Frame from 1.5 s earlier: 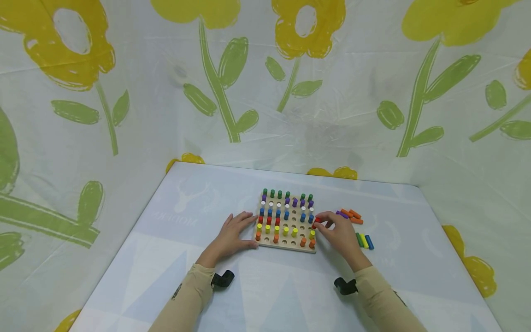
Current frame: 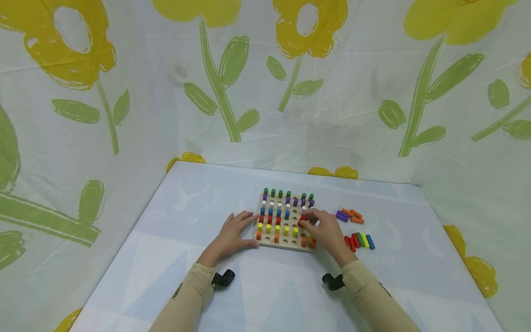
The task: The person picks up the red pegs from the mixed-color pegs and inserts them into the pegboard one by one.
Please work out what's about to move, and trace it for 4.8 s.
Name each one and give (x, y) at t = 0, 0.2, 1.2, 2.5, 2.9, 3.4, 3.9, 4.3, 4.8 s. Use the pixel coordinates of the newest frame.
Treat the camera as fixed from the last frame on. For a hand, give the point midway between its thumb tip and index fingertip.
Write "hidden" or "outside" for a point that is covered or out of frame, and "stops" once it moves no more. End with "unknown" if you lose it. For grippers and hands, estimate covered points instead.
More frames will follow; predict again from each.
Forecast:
red wooden peg: (302, 220) (299, 220) (292, 220) (287, 220) stops
right hand: (299, 220) (296, 220) (289, 220) (284, 222) (285, 222) (288, 222) (291, 222) (295, 222) (300, 221)

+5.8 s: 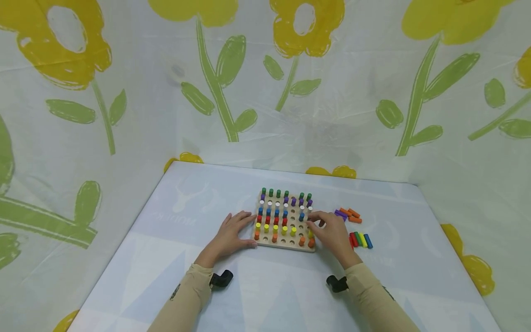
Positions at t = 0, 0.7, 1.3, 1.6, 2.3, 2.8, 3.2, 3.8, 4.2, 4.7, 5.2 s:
right hand: (306, 221) (311, 223) (317, 224) (319, 225) (326, 227) (330, 229) (332, 231) (336, 234) (338, 237) (340, 240) (340, 241)

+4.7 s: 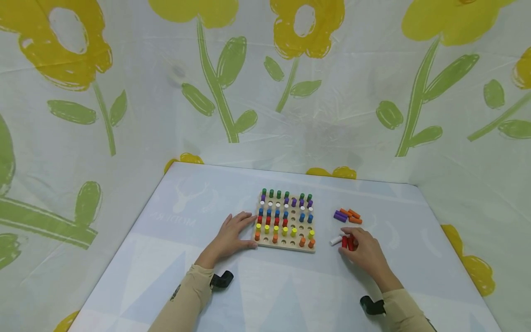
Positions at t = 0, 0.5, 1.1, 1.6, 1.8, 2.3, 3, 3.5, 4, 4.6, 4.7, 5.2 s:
red wooden peg: (344, 242) (344, 242) (344, 242) (345, 239) (344, 238) (344, 238) (344, 237) (344, 238) (343, 234) (336, 231) (334, 230) (329, 228)
right hand: (340, 241) (341, 242) (341, 240) (342, 235) (342, 233) (342, 233) (341, 237) (342, 238) (341, 235) (335, 231) (333, 230) (326, 228)

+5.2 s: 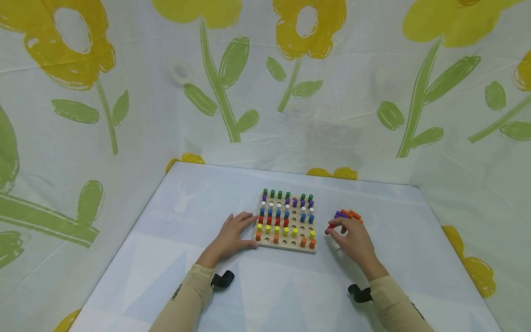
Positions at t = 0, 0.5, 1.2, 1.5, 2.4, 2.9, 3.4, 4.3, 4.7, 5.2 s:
red wooden peg: (330, 229) (324, 226) (318, 224) (315, 224) (307, 223) (303, 223) (298, 222) stops
right hand: (327, 229) (322, 226) (316, 224) (313, 224) (305, 223) (300, 223) (295, 223) stops

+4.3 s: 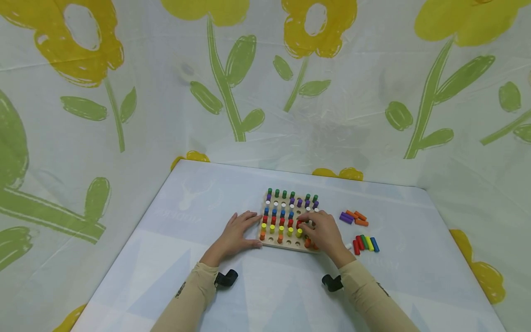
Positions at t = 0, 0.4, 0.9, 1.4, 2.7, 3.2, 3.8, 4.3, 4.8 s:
right hand: (297, 225) (298, 224) (300, 224) (305, 225) (317, 226) (321, 228) (327, 231) (332, 232) (338, 234)

